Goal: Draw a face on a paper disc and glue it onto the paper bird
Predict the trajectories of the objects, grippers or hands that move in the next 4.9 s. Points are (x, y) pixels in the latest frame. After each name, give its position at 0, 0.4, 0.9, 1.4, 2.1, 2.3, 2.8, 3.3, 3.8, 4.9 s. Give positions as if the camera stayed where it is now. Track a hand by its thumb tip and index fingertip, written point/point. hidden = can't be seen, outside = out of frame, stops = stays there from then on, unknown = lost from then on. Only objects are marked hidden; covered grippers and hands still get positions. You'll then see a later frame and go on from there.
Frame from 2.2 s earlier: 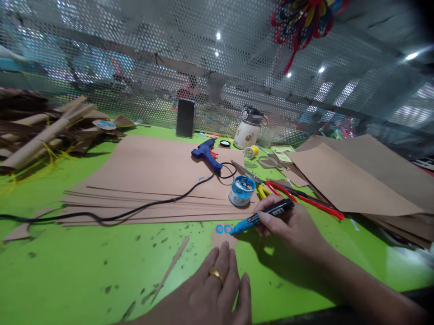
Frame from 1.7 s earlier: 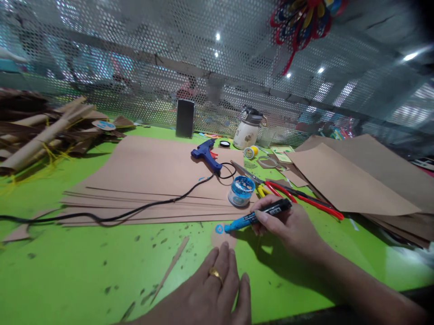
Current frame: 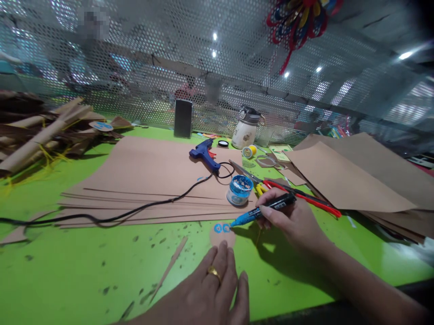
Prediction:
black marker pen with blue paint-covered tip: (263, 210) (260, 214) (261, 213) (261, 211) (262, 209) (263, 213) (262, 223) (264, 230) (270, 211) (273, 208)
left hand: (230, 312)/(242, 282) (229, 304)/(244, 280) (229, 302)/(244, 280) (229, 300)/(242, 279) (232, 305)/(243, 282) (230, 305)/(243, 281) (227, 308)/(243, 282) (226, 301)/(243, 282) (230, 313)/(244, 282) (229, 313)/(244, 281)
right hand: (257, 208)/(259, 209) (253, 212)/(256, 214) (253, 208)/(256, 211) (254, 207)/(256, 211) (256, 206)/(258, 209) (257, 213)/(256, 211) (257, 228)/(253, 222) (258, 233)/(257, 230) (262, 209)/(262, 209) (261, 201)/(260, 205)

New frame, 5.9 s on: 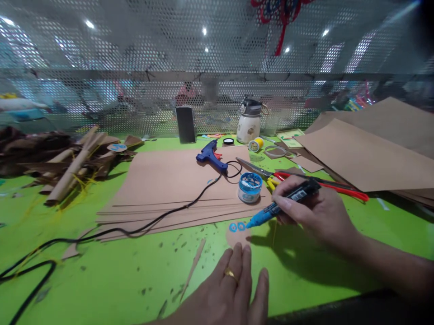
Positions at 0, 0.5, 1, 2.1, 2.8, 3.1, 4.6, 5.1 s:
black marker pen with blue paint-covered tip: (283, 204) (280, 215) (279, 214) (274, 216) (270, 219) stops
left hand: (257, 306)/(266, 274) (250, 283)/(264, 272) (251, 296)/(264, 276) (251, 282)/(262, 271) (249, 281)/(263, 275) (251, 277)/(263, 272) (249, 274)/(261, 271) (251, 278)/(262, 274)
right hand: (274, 199)/(278, 204) (273, 214)/(271, 215) (272, 214)/(271, 216) (269, 214)/(268, 212) (265, 218)/(266, 221) stops

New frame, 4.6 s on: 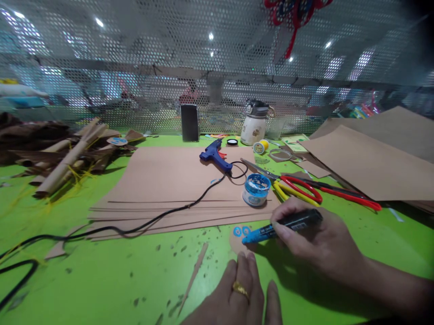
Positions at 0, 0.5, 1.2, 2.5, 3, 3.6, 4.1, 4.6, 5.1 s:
black marker pen with blue paint-covered tip: (282, 227) (281, 226) (286, 223) (316, 164) (271, 163) (293, 156) (304, 179) (284, 214) (279, 217)
left hand: (256, 285)/(270, 283) (259, 291)/(272, 286) (258, 289)/(273, 287) (260, 300)/(272, 288) (259, 292)/(270, 283) unknown
right hand: (274, 226)/(276, 228) (274, 226)/(275, 229) (277, 222)/(278, 225) (305, 162)/(305, 165) (261, 163)/(266, 168) (290, 144)/(289, 154) (314, 159)/(302, 174) (281, 205)/(280, 210) (277, 213)/(275, 216)

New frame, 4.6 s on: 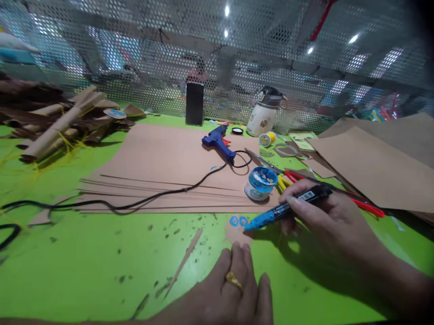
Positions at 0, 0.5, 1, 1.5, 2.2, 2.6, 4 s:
black marker pen with blue paint-covered tip: (288, 209) (282, 212) (282, 213) (282, 214) (283, 217) (282, 216) (319, 160)
left hand: (247, 294)/(264, 281) (247, 295)/(266, 280) (249, 291)/(265, 280) (247, 294)/(264, 280) (251, 288)/(265, 279) (249, 292)/(265, 278) (252, 309)/(266, 279)
right hand: (287, 199)/(283, 204) (280, 207)/(277, 210) (279, 207)/(277, 212) (279, 210)/(276, 211) (281, 217)/(277, 215) (280, 216)/(277, 214) (323, 148)/(322, 154)

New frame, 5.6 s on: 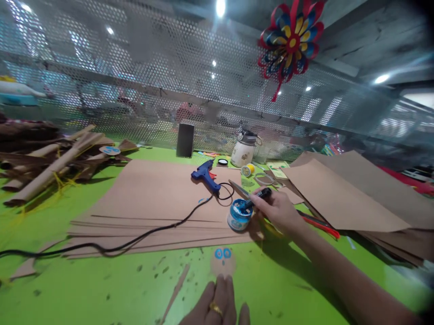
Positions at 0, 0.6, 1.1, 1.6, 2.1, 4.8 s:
black marker pen with blue paint-covered tip: (256, 200) (276, 191) (272, 210) (265, 243) (258, 246) (262, 247)
right hand: (251, 196)/(252, 202) (278, 181)/(277, 187) (274, 196)/(272, 202) (262, 235)/(260, 240) (256, 240)/(255, 245) (260, 244)/(258, 246)

